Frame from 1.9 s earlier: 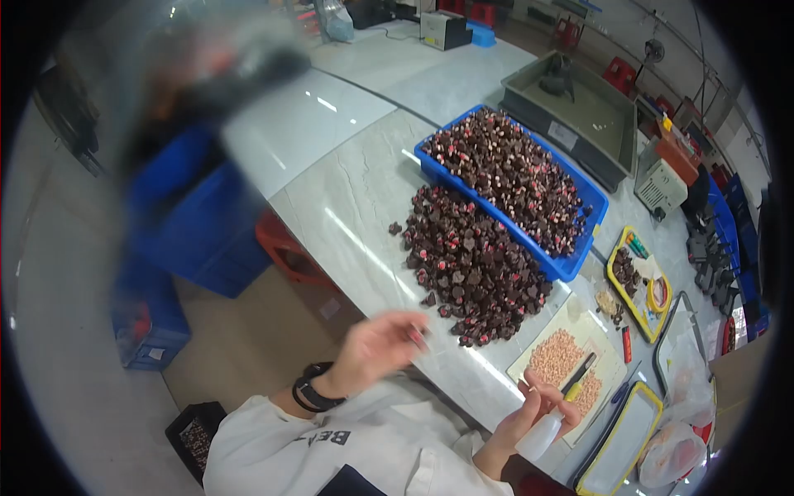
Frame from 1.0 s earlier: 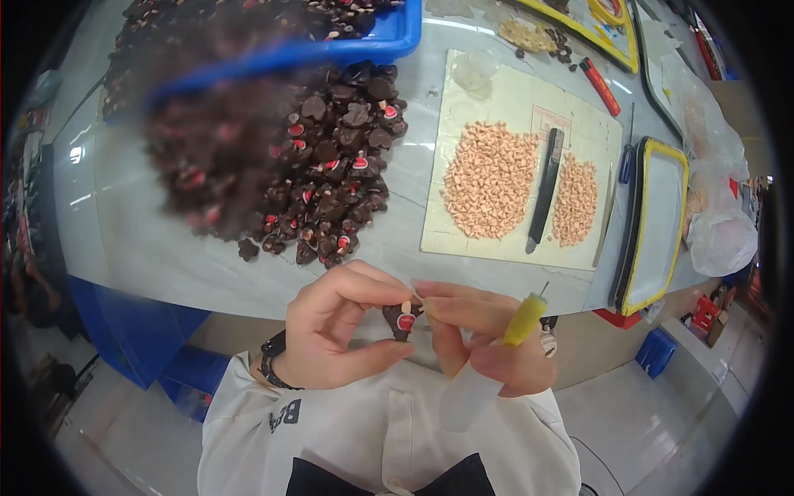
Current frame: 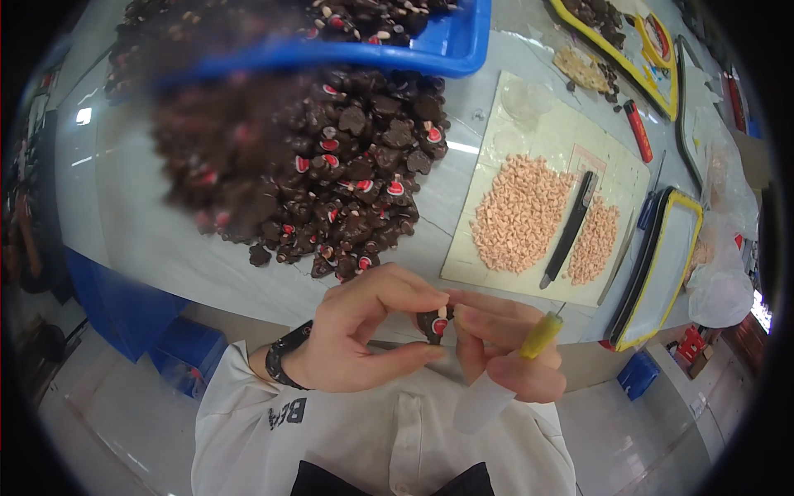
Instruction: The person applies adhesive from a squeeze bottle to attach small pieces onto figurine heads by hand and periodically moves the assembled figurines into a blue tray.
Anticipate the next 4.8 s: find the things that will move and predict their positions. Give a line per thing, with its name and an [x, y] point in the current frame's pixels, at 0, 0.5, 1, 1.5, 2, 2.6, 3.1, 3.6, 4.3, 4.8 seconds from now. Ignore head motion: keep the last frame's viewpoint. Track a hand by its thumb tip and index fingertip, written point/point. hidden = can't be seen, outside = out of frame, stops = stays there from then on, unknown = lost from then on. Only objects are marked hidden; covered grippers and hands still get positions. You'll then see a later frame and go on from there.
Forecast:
squeeze glue bottle with yellow nozzle: [493, 391] [548, 406] [584, 304] [568, 352] [560, 379] [568, 418] [551, 424] [536, 420] [521, 419] [519, 418]
brown figurine head with red mouth: [165, 204] [165, 204] [165, 204] [165, 204] [165, 203] [157, 233] [428, 352] [409, 340] [422, 351] [419, 349]
left hand: [429, 355]/[438, 301] [286, 32]/outside unknown
right hand: [456, 319]/[493, 351] [516, 380]/[580, 339] [526, 324]/[562, 305] [537, 337]/[568, 322] [538, 324]/[574, 314] [532, 419]/[586, 370] [546, 483]/[542, 398] [541, 480]/[517, 390] [540, 466]/[476, 385] [536, 464]/[477, 385]

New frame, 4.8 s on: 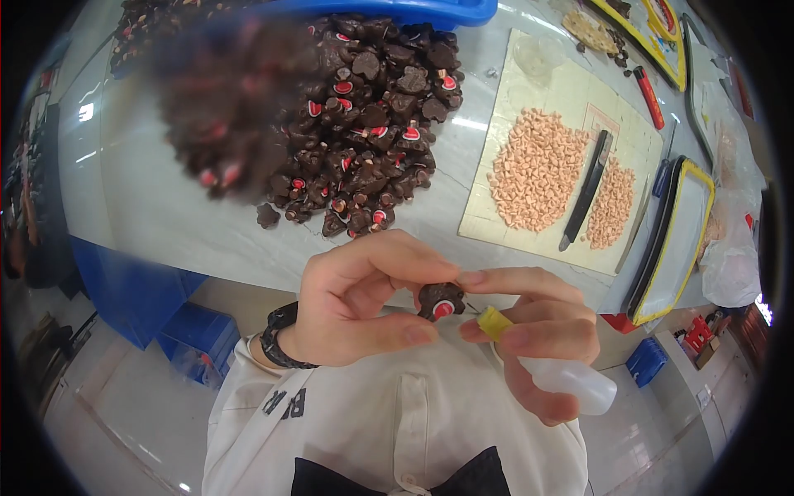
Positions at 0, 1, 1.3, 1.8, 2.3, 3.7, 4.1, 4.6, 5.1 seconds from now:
squeeze glue bottle with yellow nozzle: [558, 372] [548, 376] [543, 378] [579, 290] [565, 276] [562, 422] [554, 432] [562, 405] [558, 389]
brown figurine head with red mouth: [440, 301] [428, 300] [425, 300] [427, 319] [462, 351] [507, 368] [491, 385] [505, 378] [506, 366]
left hand: [425, 350]/[433, 268] [413, 340]/[422, 265] [412, 338]/[422, 268] [400, 351]/[421, 280] [435, 365]/[465, 305] [479, 375]/[488, 376] [461, 374]/[471, 387] [471, 384]/[494, 382] [475, 371]/[493, 369]
right hand: [577, 427]/[510, 334] [571, 427]/[492, 338] [566, 430]/[491, 340] [563, 246]/[594, 252] [552, 236]/[576, 239] [480, 395]/[529, 406] [474, 407]/[530, 411] [486, 393]/[546, 383] [469, 398]/[559, 371]

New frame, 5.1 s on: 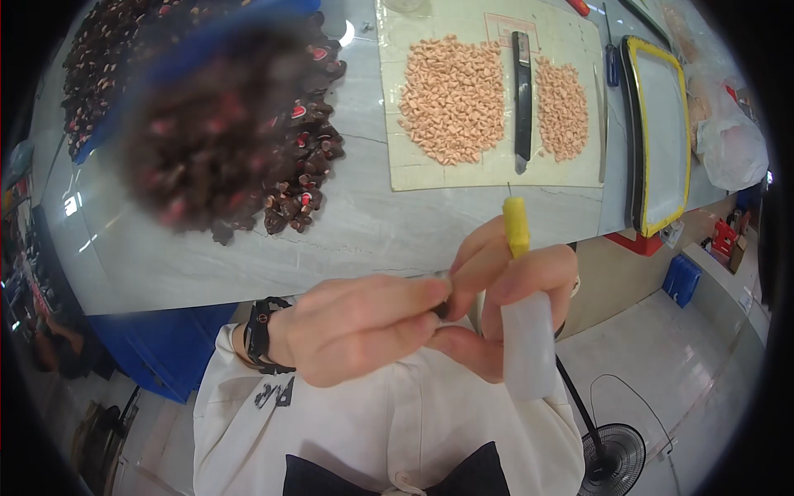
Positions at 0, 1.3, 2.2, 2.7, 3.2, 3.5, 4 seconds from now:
squeeze glue bottle with yellow nozzle: [526, 326] [491, 340] [504, 346] [500, 376] [490, 358] [491, 340] [552, 379]
brown figurine head with red mouth: [440, 309] [426, 338] [416, 315] [411, 315] [384, 308] [363, 302] [319, 288]
tiny peach plastic piece: hidden [434, 331] [420, 316] [401, 324] hidden hidden hidden
tiny peach plastic piece: hidden [434, 287] [435, 297] [424, 334] [420, 321] [417, 313] hidden
left hand: [427, 326]/[431, 317] [414, 359]/[450, 267] [415, 342]/[431, 290] [408, 316]/[409, 301] [394, 312]/[395, 306] [401, 311]/[402, 308] [343, 323]/[321, 253]
right hand: [418, 358]/[509, 299] [433, 318]/[458, 306] [431, 298]/[493, 305] [410, 330]/[471, 346] [412, 324]/[469, 320] [402, 320]/[472, 299] [505, 371]/[578, 312]

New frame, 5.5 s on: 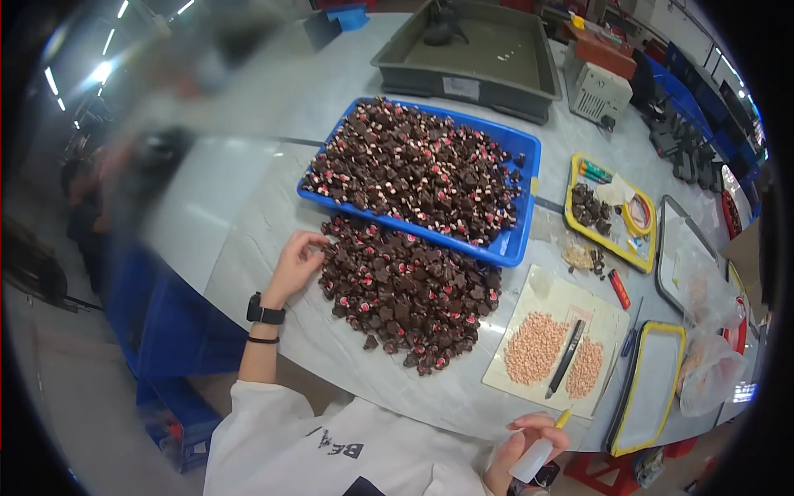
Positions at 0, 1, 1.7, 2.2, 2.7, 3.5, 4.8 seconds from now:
squeeze glue bottle with yellow nozzle: [536, 455] [584, 423] outside [542, 460] [565, 399] [556, 392] [557, 407]
brown figurine head with red mouth: hidden hidden [474, 427] [491, 412] [513, 360] [508, 367] [493, 338]
left hand: [321, 256]/[325, 243] [306, 240]/[310, 234] [463, 436]/[483, 418] [481, 419]/[510, 405] [498, 369]/[521, 347] [491, 377]/[509, 354] [484, 337]/[493, 320]
right hand: [518, 434]/[546, 428] [574, 430]/[610, 405] outside/[541, 483] [521, 494]/[548, 442] [558, 437]/[556, 374] [572, 416]/[536, 374] [553, 385]/[567, 383]

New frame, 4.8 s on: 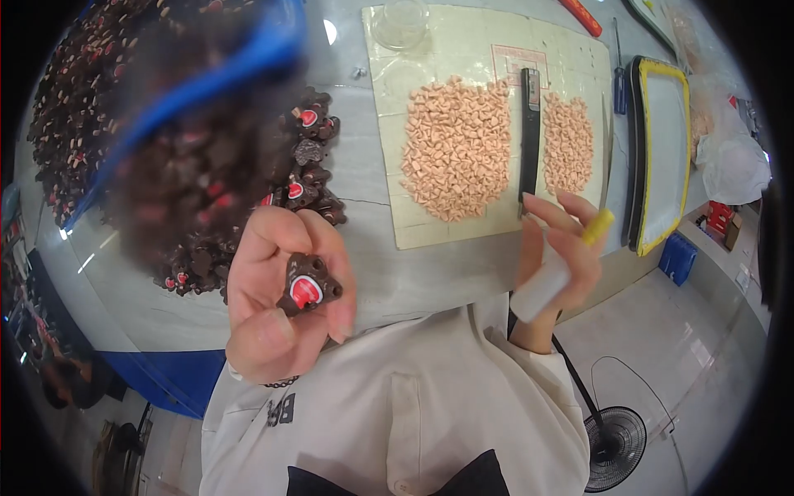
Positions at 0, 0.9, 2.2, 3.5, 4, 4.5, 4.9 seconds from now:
squeeze glue bottle with yellow nozzle: [550, 279] [535, 244] [521, 414] [493, 401] [503, 379] [597, 238] [585, 237]
brown figurine head with red mouth: [308, 285] [386, 331] [411, 445] [409, 329] [409, 342] [387, 358] [365, 332]
tiny peach plastic piece: hidden hidden [468, 375] [424, 354] hidden hidden hidden
left hand: [270, 331]/[295, 219] [372, 374]/[368, 287] [388, 460]/[480, 332] [405, 340]/[395, 335] [413, 344]/[400, 351] [385, 367]/[362, 342] [374, 355]/[335, 302]
right hand: [527, 222]/[556, 229] [511, 204]/[538, 197] [449, 383]/[541, 409] [392, 346]/[478, 354] [404, 359]/[476, 345] [565, 200]/[609, 211] [555, 205]/[594, 211]

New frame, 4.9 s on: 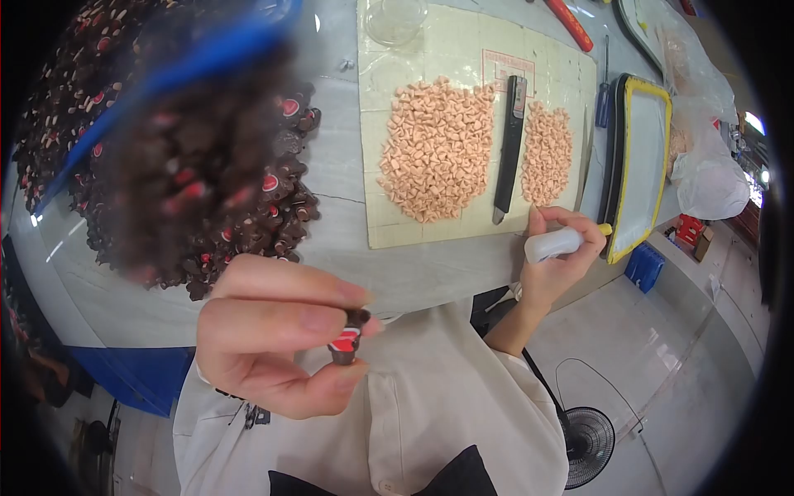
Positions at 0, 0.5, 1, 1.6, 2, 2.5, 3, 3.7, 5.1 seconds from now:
squeeze glue bottle with yellow nozzle: [560, 243] [514, 344] [493, 362] [477, 391] [460, 385] [502, 421] [525, 385] [531, 404] [499, 412]
brown figurine head with red mouth: [347, 336] [400, 322] [391, 331] [383, 321] [363, 300] hidden hidden hidden hidden
brown figurine head with red mouth: hidden hidden hidden hidden hidden hidden hidden [378, 302] [363, 314]
tiny peach plastic piece: hidden [411, 311] [403, 319] [394, 305] hidden hidden hidden hidden hidden
tiny peach plastic piece: hidden [431, 300] [424, 287] [410, 316] hidden hidden hidden hidden hidden
left hand: [354, 359]/[321, 305] [385, 340]/[418, 277] [377, 348]/[409, 281] [357, 367]/[378, 286] [357, 338]/[370, 262] unknown
right hand: [531, 211]/[570, 219] [418, 301]/[514, 300] [406, 284]/[502, 312] [409, 317]/[505, 357] [406, 321]/[428, 339] [455, 379]/[525, 371] [492, 336]/[546, 323] [508, 479]/[513, 403] [514, 468]/[442, 365]

